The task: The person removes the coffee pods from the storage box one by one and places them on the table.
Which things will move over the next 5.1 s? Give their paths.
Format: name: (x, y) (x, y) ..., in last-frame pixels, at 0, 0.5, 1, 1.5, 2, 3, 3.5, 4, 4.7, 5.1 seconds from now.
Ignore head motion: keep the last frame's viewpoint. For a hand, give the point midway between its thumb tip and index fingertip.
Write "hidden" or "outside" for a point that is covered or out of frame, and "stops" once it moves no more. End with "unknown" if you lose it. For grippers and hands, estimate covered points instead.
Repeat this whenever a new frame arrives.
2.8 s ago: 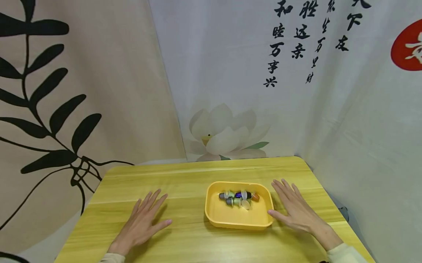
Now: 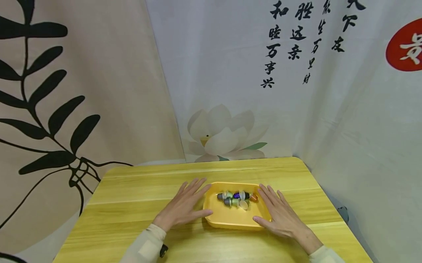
dark green coffee pod: (228, 202) (228, 202) (228, 202) (228, 202) (228, 202) (227, 206) (226, 205) (225, 205) (223, 202) (217, 200)
left hand: (208, 197) (220, 197) (229, 200) (230, 202) (228, 205) (225, 209) (223, 210) (225, 208) (222, 205) (215, 202)

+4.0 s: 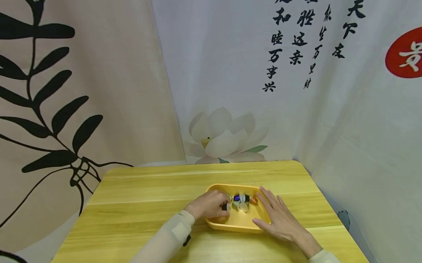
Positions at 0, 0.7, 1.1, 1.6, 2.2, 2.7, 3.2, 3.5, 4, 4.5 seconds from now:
dark green coffee pod: (226, 207) (223, 204) (217, 202) (206, 200) (193, 200) (188, 199) stops
left hand: (225, 210) (222, 207) (215, 204) (206, 201) (192, 202) (187, 201) stops

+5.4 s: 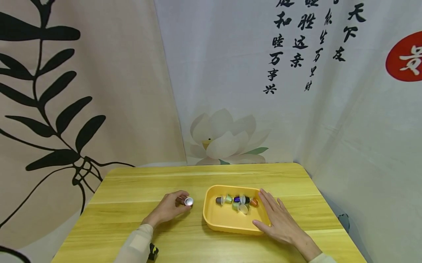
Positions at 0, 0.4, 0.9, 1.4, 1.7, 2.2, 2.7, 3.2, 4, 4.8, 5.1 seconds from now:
left hand: (186, 202) (185, 201) (185, 195) (194, 190) (204, 192) (214, 194) (216, 195) (217, 197) (218, 203) stops

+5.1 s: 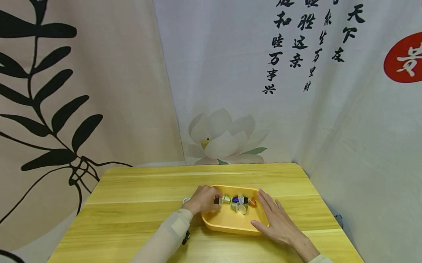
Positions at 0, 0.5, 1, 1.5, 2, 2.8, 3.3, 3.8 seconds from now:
dark grey coffee pod: (218, 201) (218, 199) (215, 193) (207, 190) (197, 190) (180, 194) (173, 199) (174, 202)
left hand: (217, 204) (216, 199) (214, 194) (206, 191) (196, 189) (179, 194) (173, 199) (173, 203)

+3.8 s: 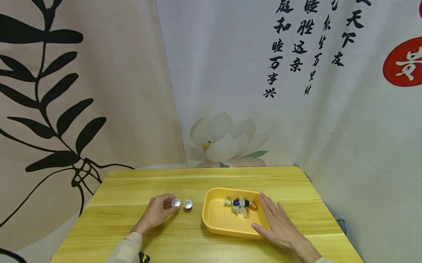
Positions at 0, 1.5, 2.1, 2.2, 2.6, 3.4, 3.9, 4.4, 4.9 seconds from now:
left hand: (174, 205) (175, 205) (175, 204) (175, 204) (173, 197) (184, 188) (197, 188) (214, 190) (225, 198)

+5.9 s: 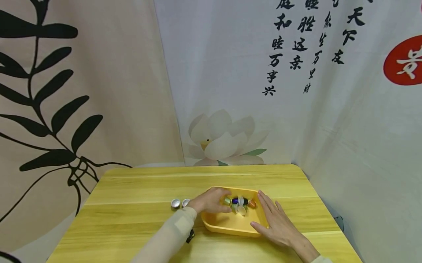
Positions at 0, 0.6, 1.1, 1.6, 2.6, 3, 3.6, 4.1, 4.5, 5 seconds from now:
light green coffee pod: (228, 201) (228, 205) (227, 205) (226, 204) (223, 199) (218, 201) (191, 196) (171, 194) (164, 199) (163, 203)
left hand: (228, 202) (224, 208) (222, 209) (224, 205) (223, 202) (218, 203) (192, 198) (172, 195) (164, 199) (164, 204)

